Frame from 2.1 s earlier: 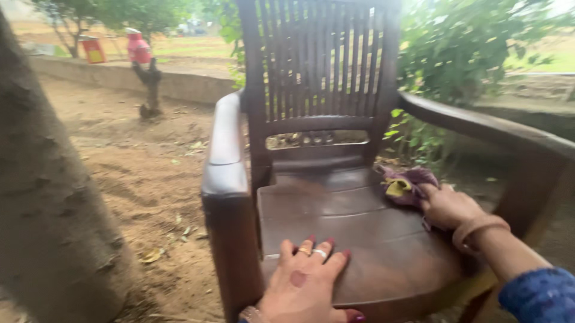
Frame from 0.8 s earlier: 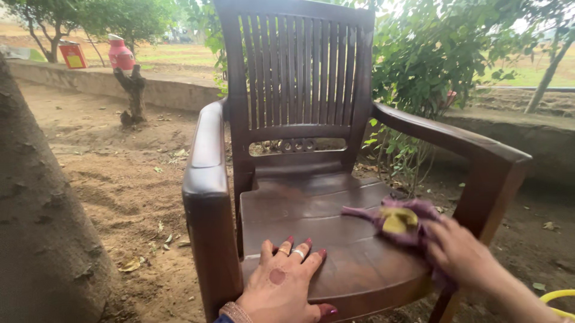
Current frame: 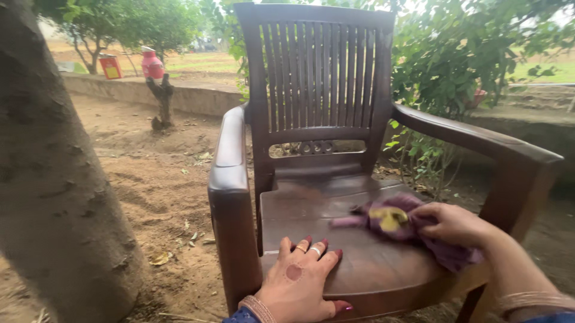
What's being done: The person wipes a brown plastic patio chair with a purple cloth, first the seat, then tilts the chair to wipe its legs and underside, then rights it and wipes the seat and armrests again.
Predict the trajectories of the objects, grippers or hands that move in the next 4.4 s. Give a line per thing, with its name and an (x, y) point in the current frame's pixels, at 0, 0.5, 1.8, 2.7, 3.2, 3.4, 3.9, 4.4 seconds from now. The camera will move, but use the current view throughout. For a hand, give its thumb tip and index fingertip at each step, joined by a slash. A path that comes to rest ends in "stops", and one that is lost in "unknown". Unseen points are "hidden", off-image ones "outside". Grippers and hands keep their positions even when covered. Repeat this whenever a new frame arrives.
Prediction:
purple and yellow cloth: (404, 224) (332, 235) (332, 219) (284, 191) (324, 200) (302, 192) (317, 182) (297, 194)
left hand: (344, 309)/(333, 252) (343, 292)/(326, 262) (338, 258)/(333, 250) (298, 215)/(292, 208) (335, 231)/(331, 223) (311, 217)/(306, 212) (330, 199)/(328, 193) (300, 224)/(296, 220)
right hand: (419, 233)/(406, 220) (343, 225)/(331, 211) (375, 219)/(375, 208) (376, 221)/(375, 212) (378, 218)/(375, 212) (381, 219)/(375, 213) stops

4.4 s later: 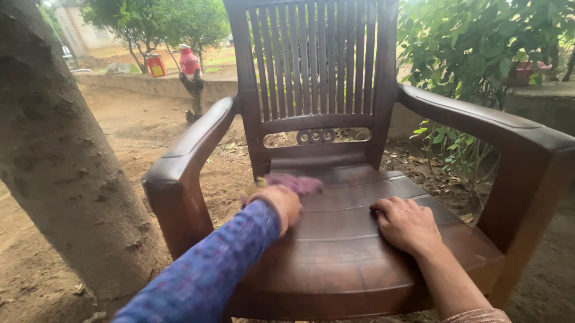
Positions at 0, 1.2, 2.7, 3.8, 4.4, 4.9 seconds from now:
purple and yellow cloth: (287, 187) (325, 224) (349, 279) (477, 278) (492, 264) (498, 263)
left hand: (288, 218)/(287, 213) (307, 258)/(324, 248) outside/(294, 248) outside/(299, 260) (285, 320)/(293, 261) (287, 322)/(293, 261)
right hand: (378, 213)/(375, 207) (384, 208)/(380, 203) (367, 317)/(347, 266) (465, 310)/(472, 277) (487, 297)/(502, 269) (489, 293)/(505, 270)

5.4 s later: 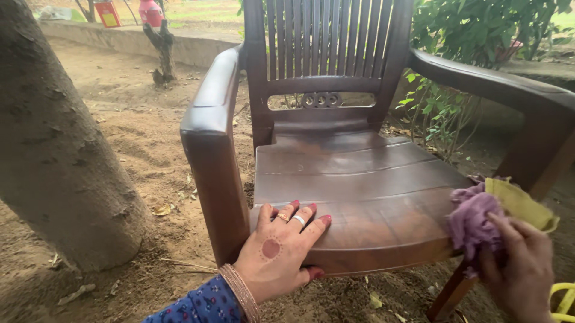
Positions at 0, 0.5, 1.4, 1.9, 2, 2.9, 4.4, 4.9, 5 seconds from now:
purple and yellow cloth: (492, 217) (486, 221) (398, 230) (388, 228) (381, 229) (316, 224) (301, 225) (306, 233) (302, 232)
left hand: (319, 276)/(323, 218) (317, 277)/(323, 218) (323, 248)/(321, 220) (314, 254)/(319, 223) (313, 255)/(319, 223) (254, 185)/(259, 155) (242, 177)/(218, 161) stops
right hand: (478, 246)/(493, 219) (473, 256)/(487, 225) (393, 278)/(375, 253) (396, 279)/(370, 242) (380, 269)/(358, 239) (307, 270)/(274, 252) (292, 254)/(273, 219) (281, 216)/(258, 192) (281, 229)/(257, 213)

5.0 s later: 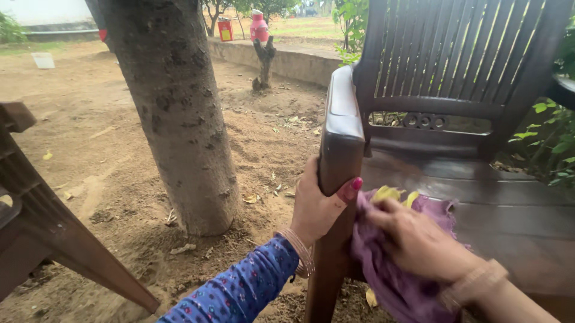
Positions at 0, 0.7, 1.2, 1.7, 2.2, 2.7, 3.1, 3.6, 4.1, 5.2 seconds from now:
purple and yellow cloth: (404, 247) (407, 249) (418, 240) (479, 249) (500, 242) (484, 237) (454, 236) (524, 241) (557, 249) (522, 261)
left hand: (360, 180)/(336, 162) (359, 182)/(337, 165) (358, 183)/(335, 161) (366, 182)/(321, 138) (401, 290)/(403, 222) (394, 297)/(415, 230) (392, 295)/(413, 234) (395, 296)/(418, 231) (398, 296)/(418, 230) (438, 306)/(462, 252)
right hand: (381, 238)/(360, 218) (381, 218)/(357, 195) (388, 223)/(383, 196) (435, 220)/(435, 205) (465, 230)/(457, 211) (457, 234)/(444, 217) (433, 234)/(421, 213) (484, 229)/(477, 215) (510, 227)/(508, 211) (486, 243)/(476, 226)

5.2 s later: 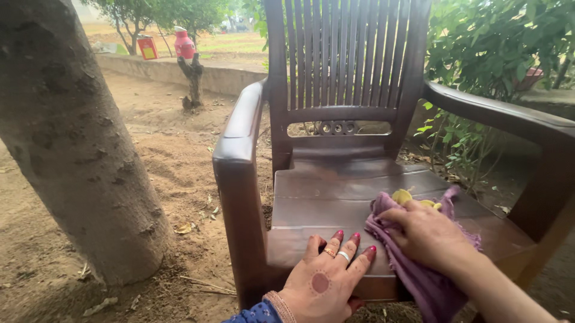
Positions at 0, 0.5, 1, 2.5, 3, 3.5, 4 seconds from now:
purple and yellow cloth: (418, 244) (462, 243) (484, 249) (435, 224) (406, 207) (441, 198) (427, 198)
left hand: (356, 304)/(369, 248) (358, 306)/(369, 248) (356, 309)/(370, 249) (357, 305)/(348, 232) (356, 305)/(348, 232) (339, 262)/(349, 237) (345, 264)/(354, 239)
right hand: (390, 233)/(382, 219) (430, 219)/(424, 208) (459, 220)/(460, 209) (431, 231)/(408, 222) (377, 219)/(369, 212) (411, 187)/(411, 176) (414, 207)/(391, 195)

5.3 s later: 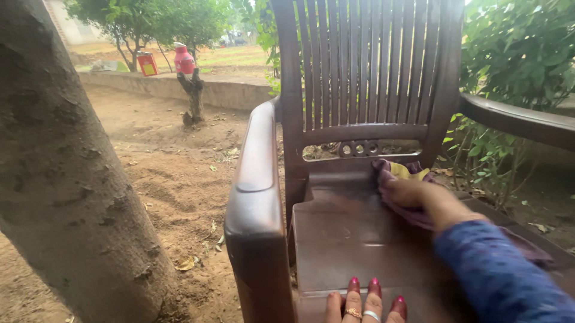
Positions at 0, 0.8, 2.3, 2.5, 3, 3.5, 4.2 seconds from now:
purple and yellow cloth: (406, 190) (344, 201) (339, 223) (334, 218) (333, 211) (419, 234) (378, 259)
left hand: (400, 313)/(396, 297) (390, 317)/(396, 292) (395, 322)/(399, 295) (392, 321)/(398, 294) (393, 322)/(398, 292) (387, 314)/(416, 293) outside/(419, 294)
right hand: (379, 202)/(365, 195) (335, 218)/(323, 206) (329, 236)/(309, 235) (316, 226)/(303, 227) (320, 220)/(300, 214) (416, 248)/(398, 250) (387, 317)/(343, 292)

